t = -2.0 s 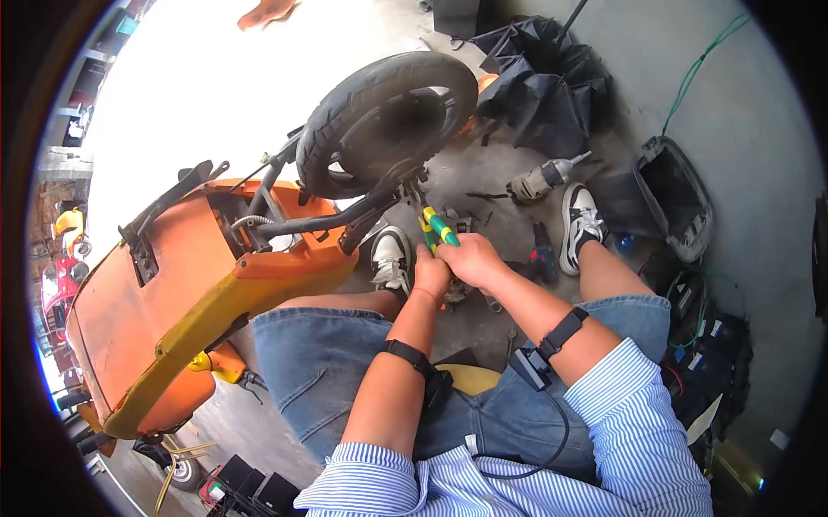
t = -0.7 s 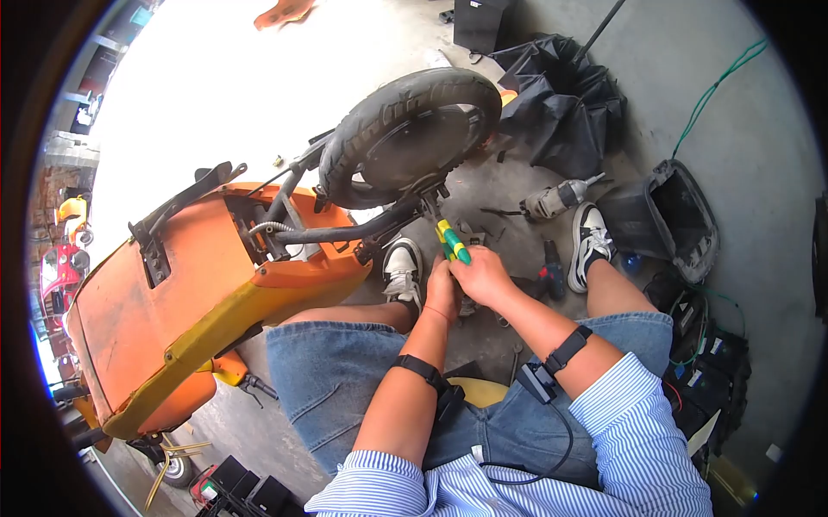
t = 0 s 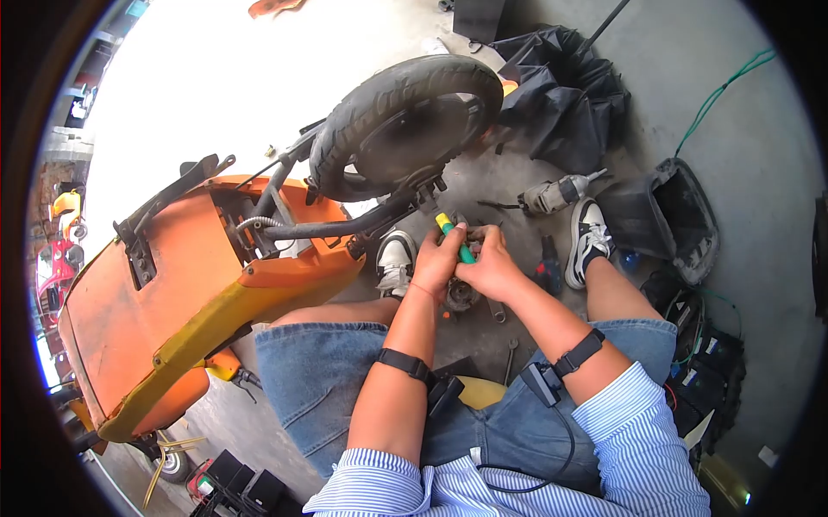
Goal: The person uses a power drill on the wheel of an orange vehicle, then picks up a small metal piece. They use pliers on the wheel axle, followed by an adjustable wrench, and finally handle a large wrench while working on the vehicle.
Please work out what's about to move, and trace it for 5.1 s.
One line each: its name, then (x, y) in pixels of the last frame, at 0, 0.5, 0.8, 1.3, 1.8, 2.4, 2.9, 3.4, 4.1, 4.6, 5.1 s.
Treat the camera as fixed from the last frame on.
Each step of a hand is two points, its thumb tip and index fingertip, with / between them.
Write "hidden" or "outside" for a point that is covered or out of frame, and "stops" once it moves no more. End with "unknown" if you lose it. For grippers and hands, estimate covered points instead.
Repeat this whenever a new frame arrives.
green and yellow pliers: (452, 235) (444, 228) (448, 228) (456, 232) (447, 231) (444, 229) (450, 228) (504, 278) (533, 256) stops
left hand: (460, 224)/(456, 226) (459, 232)/(451, 232) (456, 235)/(448, 231) (469, 237)/(466, 229) (463, 235)/(452, 227) (460, 230)/(452, 225) (463, 231)/(454, 228) (514, 237)/(478, 221) (507, 235)/(499, 209) (476, 254)/(477, 234) (487, 250)/(484, 232)
right hand: (460, 265)/(479, 230) (452, 283)/(453, 241) (446, 281)/(451, 241) (457, 280)/(471, 236) (463, 284)/(457, 254) (460, 282)/(447, 261) (455, 265)/(451, 239) (507, 294)/(511, 283) (502, 278)/(503, 273) (504, 267)/(506, 265) (499, 268)/(502, 265)

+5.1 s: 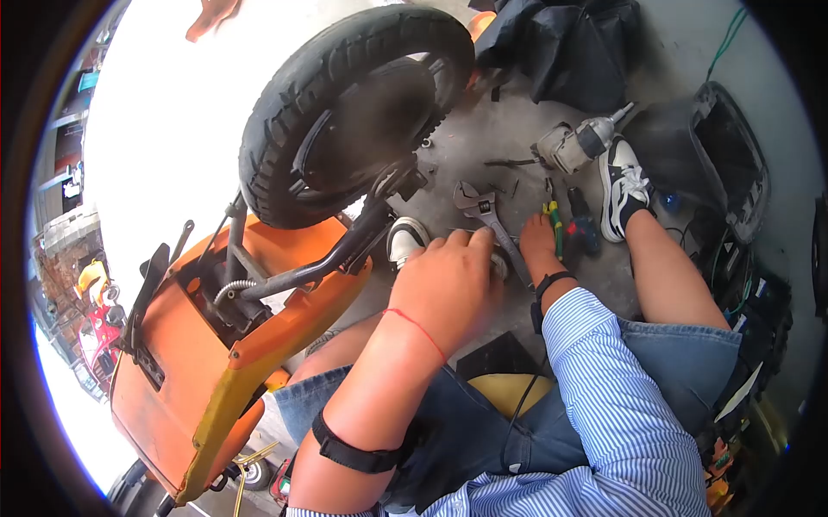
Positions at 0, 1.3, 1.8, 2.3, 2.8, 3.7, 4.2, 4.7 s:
black-handled screwdriver: hidden (522, 211) (306, 170) (294, 180) (336, 230) (360, 305) (375, 314) (369, 318)
large silver adjustable wrench: (499, 230) (499, 230) (499, 214) (509, 253) (623, 364) (628, 323) stops
left hand: (487, 273)/(479, 247) (508, 239)/(506, 212) (359, 128)/(380, 139) (356, 146)/(364, 149) (423, 210)/(415, 192) (417, 248)/(407, 230) (432, 259)/(425, 240) (420, 259)/(417, 243)
right hand: (525, 234)/(528, 228) (524, 220)/(522, 221) (504, 240)/(516, 235) (496, 254)/(494, 254) (597, 342)/(588, 334) (608, 301)/(592, 296) stops

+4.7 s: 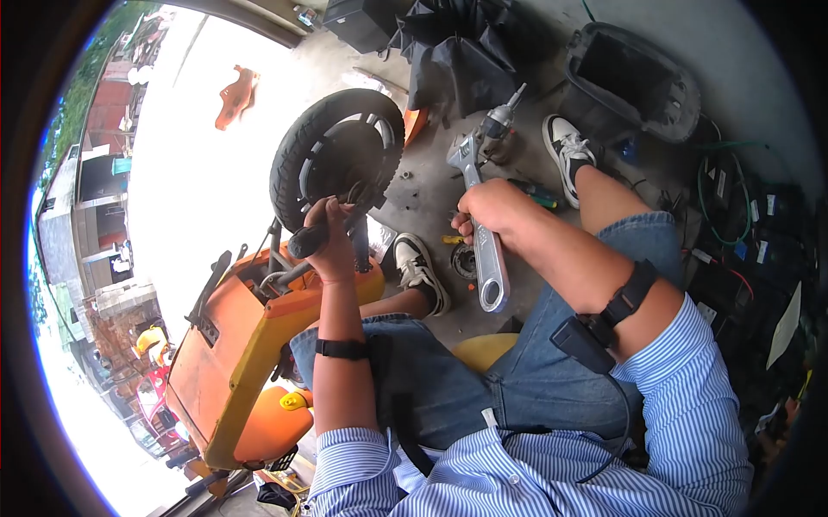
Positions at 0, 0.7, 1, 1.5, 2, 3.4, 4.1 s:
black-handled screwdriver: (317, 235) (324, 246) (316, 248) (328, 244) (334, 240) (395, 232) (379, 231)
large silver adjustable wrench: (480, 217) (294, 334) (381, 273) (417, 243) (334, 292) (328, 406) (304, 407)
left hand: (334, 203)/(335, 199) (343, 228)/(338, 221) (336, 230)/(333, 226) (350, 223)/(344, 222) (349, 223)/(347, 219) (379, 240)/(378, 227) (364, 237)/(361, 228)
right hand: (461, 207)/(457, 211) (435, 237)/(444, 244) (436, 234)/(451, 239) (439, 200)/(453, 215) (423, 221)/(450, 237) (482, 265)/(497, 284) (475, 272)/(486, 276)

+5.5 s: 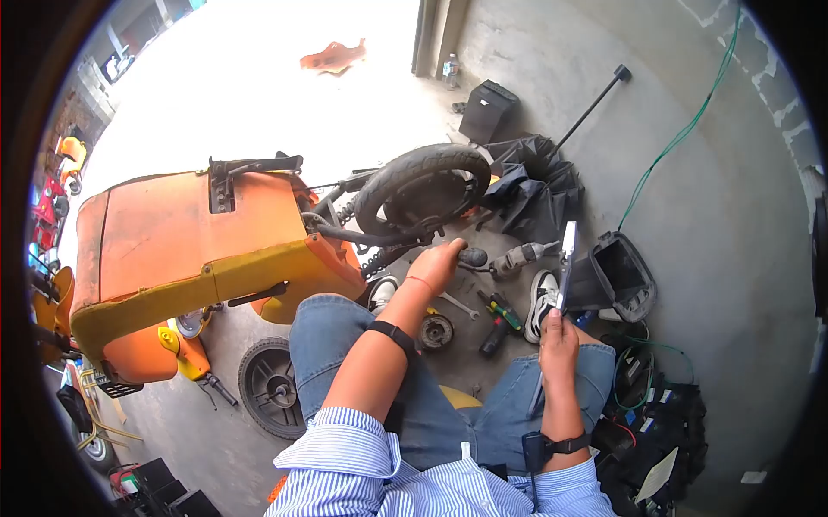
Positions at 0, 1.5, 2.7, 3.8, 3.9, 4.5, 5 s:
black-handled screwdriver: (467, 256) (450, 208) (461, 212) (472, 245) (478, 255) (475, 238) (482, 237)
large silver adjustable wrench: (559, 305) (581, 307) (560, 312) (559, 310) (562, 300) (625, 309) (576, 273)
left hand: (454, 261)/(459, 250) (472, 206)/(462, 216) (481, 209)/(474, 215) (491, 238)/(485, 242) (494, 248)/(487, 250) (487, 240)/(479, 235) (490, 244)/(482, 233)
right hand: (551, 309)/(541, 328) (580, 306)/(569, 329) (559, 304)/(548, 326) (552, 307)/(549, 324) (554, 306)/(553, 317) (573, 314)/(581, 320) (552, 301)/(559, 312)

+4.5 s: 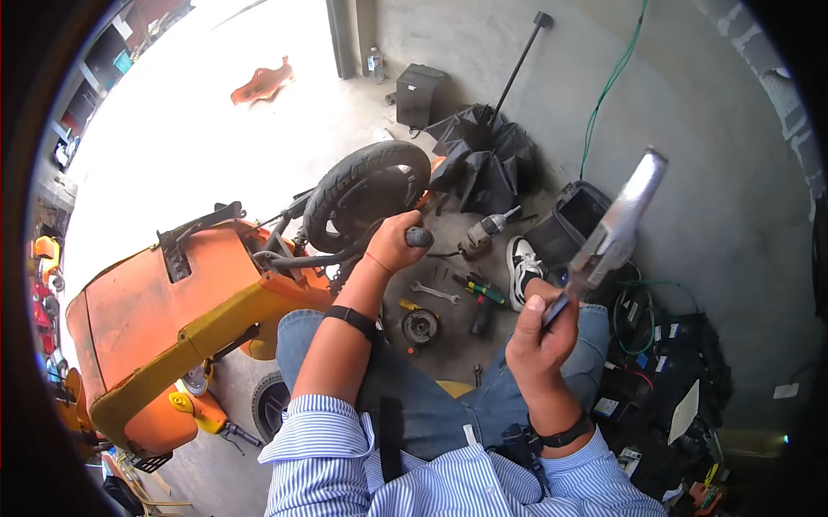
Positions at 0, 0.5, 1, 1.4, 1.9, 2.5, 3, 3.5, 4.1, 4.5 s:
black-handled screwdriver: (414, 235) (421, 232) (423, 247) (431, 252) (432, 248) (427, 250) (428, 259) (431, 261) (428, 260) (418, 260)
large silver adjustable wrench: (578, 278) (514, 251) (480, 271) (537, 281) (525, 287) (540, 289) (455, 279) (571, 308) (555, 302) (535, 295)
left hand: (427, 233)/(417, 231) (431, 236)/(420, 228) (429, 255)/(424, 240) (437, 261)/(431, 245) (438, 253)/(433, 241) (432, 258)/(425, 245) (435, 266)/(431, 252) (434, 267)/(429, 255) (430, 267)/(426, 254) (422, 267)/(418, 255)
right hand: (519, 297)/(532, 300) (493, 287)/(507, 295) (477, 288)/(480, 308) (535, 295)/(521, 315) (521, 307)/(511, 328) (538, 316)/(521, 329) (447, 300)/(464, 310) (536, 310)/(532, 310) (541, 312)/(533, 322) (527, 323)/(521, 320)

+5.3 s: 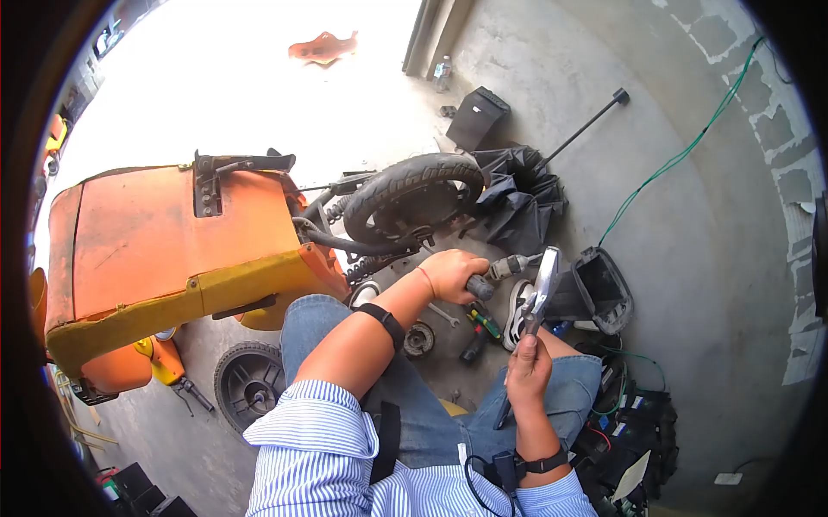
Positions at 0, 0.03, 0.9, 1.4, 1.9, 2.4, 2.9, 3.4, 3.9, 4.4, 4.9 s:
large silver adjustable wrench: (532, 326) (533, 326) (622, 352) (563, 309) (637, 360) (618, 346) (552, 312) (559, 320) (556, 322) (518, 310) (550, 326)
right hand: (526, 338)/(514, 355) (529, 339)/(517, 357) (605, 372)/(581, 350) (562, 314)/(542, 338) (647, 371)/(609, 353) (616, 360)/(585, 347) (547, 321)/(533, 336) (560, 329)/(540, 348) (559, 329)/(540, 345) (515, 336)/(524, 327) (553, 328)/(529, 345)

